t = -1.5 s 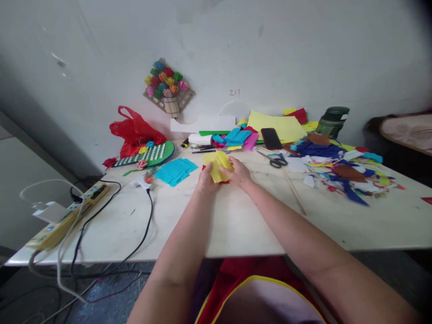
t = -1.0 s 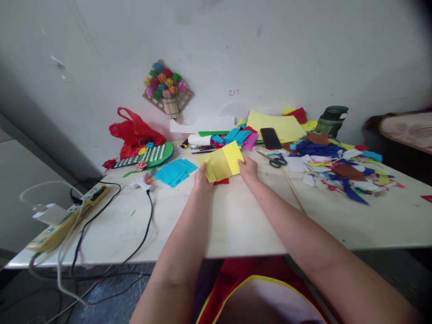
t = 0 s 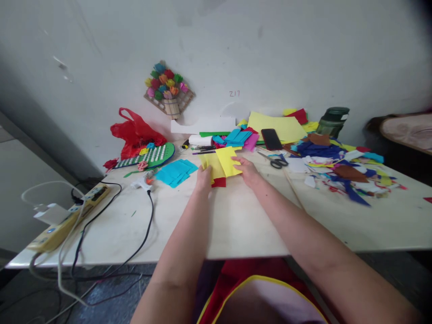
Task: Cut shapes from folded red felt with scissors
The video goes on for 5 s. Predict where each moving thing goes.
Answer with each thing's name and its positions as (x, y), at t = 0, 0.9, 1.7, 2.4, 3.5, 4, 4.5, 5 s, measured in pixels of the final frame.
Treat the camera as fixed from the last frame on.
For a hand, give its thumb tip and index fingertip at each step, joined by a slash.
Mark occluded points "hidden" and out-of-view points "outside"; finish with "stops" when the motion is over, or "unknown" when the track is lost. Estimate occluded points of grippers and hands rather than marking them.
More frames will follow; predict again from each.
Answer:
yellow paper strip: (221, 163) (219, 163) (221, 162) (221, 162) (231, 165) (229, 165) (234, 163) (230, 172)
red felt piece: (219, 183) (219, 183) (219, 183) (219, 183) (219, 183) (219, 183) (213, 179) (221, 159)
left hand: (213, 165)/(209, 162) (219, 165)/(216, 161) (218, 163)/(215, 159) (214, 163)/(213, 160) (205, 169)/(199, 162) (209, 170)/(205, 163) (207, 167)/(205, 160) (206, 172)/(205, 165)
right hand: (234, 166)/(231, 158) (230, 162)/(228, 165) (236, 162)/(235, 152) (239, 158)/(239, 165) (258, 164)/(259, 157) (248, 161)/(249, 155) (222, 182)/(219, 184) (237, 159)/(237, 159)

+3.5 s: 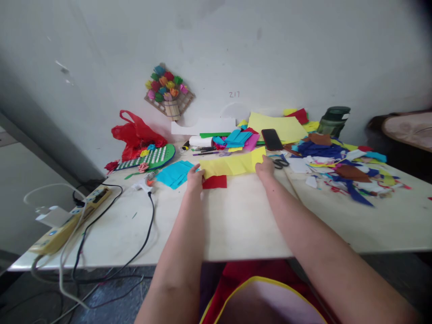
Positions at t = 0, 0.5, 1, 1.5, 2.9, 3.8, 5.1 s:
yellow paper strip: (232, 166) (230, 166) (235, 163) (230, 173) (237, 165) (240, 166) (241, 166)
red felt piece: (215, 183) (215, 183) (213, 180) (219, 160) (219, 173) (213, 175) (211, 176)
left hand: (205, 170)/(199, 163) (209, 171)/(206, 164) (207, 168)/(206, 161) (207, 173)/(205, 167) (207, 174)/(207, 175) (207, 178)/(206, 171) (205, 175)/(199, 169)
right hand: (259, 165)/(259, 157) (248, 162)/(250, 156) (223, 183)/(220, 185) (238, 160)/(238, 160) (234, 167)/(232, 165) (218, 173)/(220, 165) (214, 179)/(218, 167)

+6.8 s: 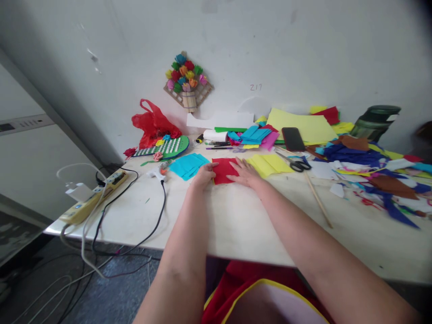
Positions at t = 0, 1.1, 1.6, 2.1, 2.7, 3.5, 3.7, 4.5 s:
left hand: (216, 177)/(220, 163) (220, 176)/(221, 165) (216, 177)/(220, 165) (219, 174)/(218, 163) (217, 176)/(216, 162) (219, 171)/(215, 162) (217, 162)/(210, 161) (216, 169)/(213, 170)

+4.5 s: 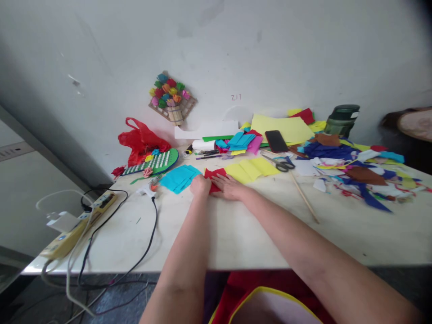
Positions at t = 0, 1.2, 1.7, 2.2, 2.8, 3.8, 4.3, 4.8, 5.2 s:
red felt piece: (214, 179) (211, 181) (215, 181) (216, 176) (218, 179) (221, 171) stops
left hand: (208, 179)/(205, 180) (204, 179)/(201, 179) (210, 172)/(205, 177) (214, 177)/(209, 179) (213, 176)/(210, 178) (219, 176)/(216, 176) (218, 174)/(215, 177) (218, 173)/(216, 174) (218, 173)/(217, 174)
right hand: (210, 194)/(211, 180) (214, 187)/(214, 178) (214, 187)/(213, 178) (214, 187)/(214, 177) (222, 183)/(219, 176) unknown

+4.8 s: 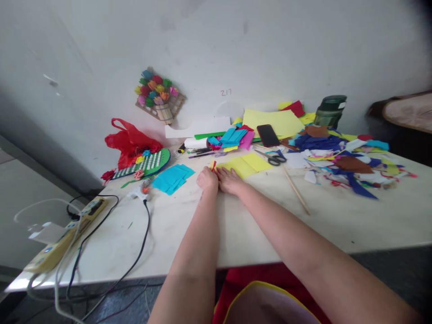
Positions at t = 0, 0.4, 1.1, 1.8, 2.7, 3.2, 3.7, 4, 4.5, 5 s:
yellow paper strip: (244, 166) (243, 166) (241, 167) (239, 168) (237, 169) (237, 169) (236, 169) (231, 170) (227, 167) (225, 164)
black-handled scissors: (272, 158) (272, 158) (276, 157) (268, 155) (265, 158) (265, 160) (261, 154) (245, 161) (238, 164) (233, 163)
right hand: (216, 179)/(215, 171) (216, 179)/(216, 171) (254, 155)/(255, 155) (274, 158)/(274, 158) (266, 162)/(270, 159) (263, 163)/(270, 160) (258, 157)/(264, 151) (238, 155)/(241, 159) (229, 160)/(235, 164) (225, 159)/(230, 163)

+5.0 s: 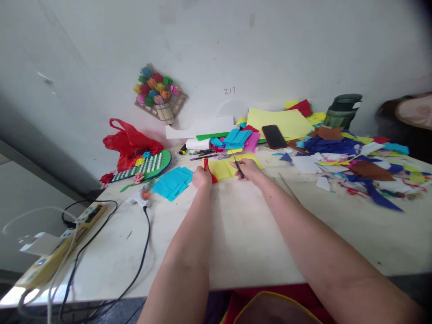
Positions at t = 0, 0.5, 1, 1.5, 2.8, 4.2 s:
red felt piece: (209, 170) (206, 167) (204, 166) stops
black-handled scissors: (238, 167) (230, 174) (233, 183) (222, 180) (221, 180) (219, 179)
left hand: (206, 165)/(206, 170) (206, 163)/(204, 165) (203, 161)/(202, 163) (201, 161)/(200, 163) (199, 161)/(200, 164) (197, 161)/(198, 163)
right hand: (230, 162)/(235, 167) (227, 170)/(229, 179) (229, 178)/(232, 192) (220, 173)/(222, 186) (218, 175)/(219, 184) (217, 178)/(218, 185)

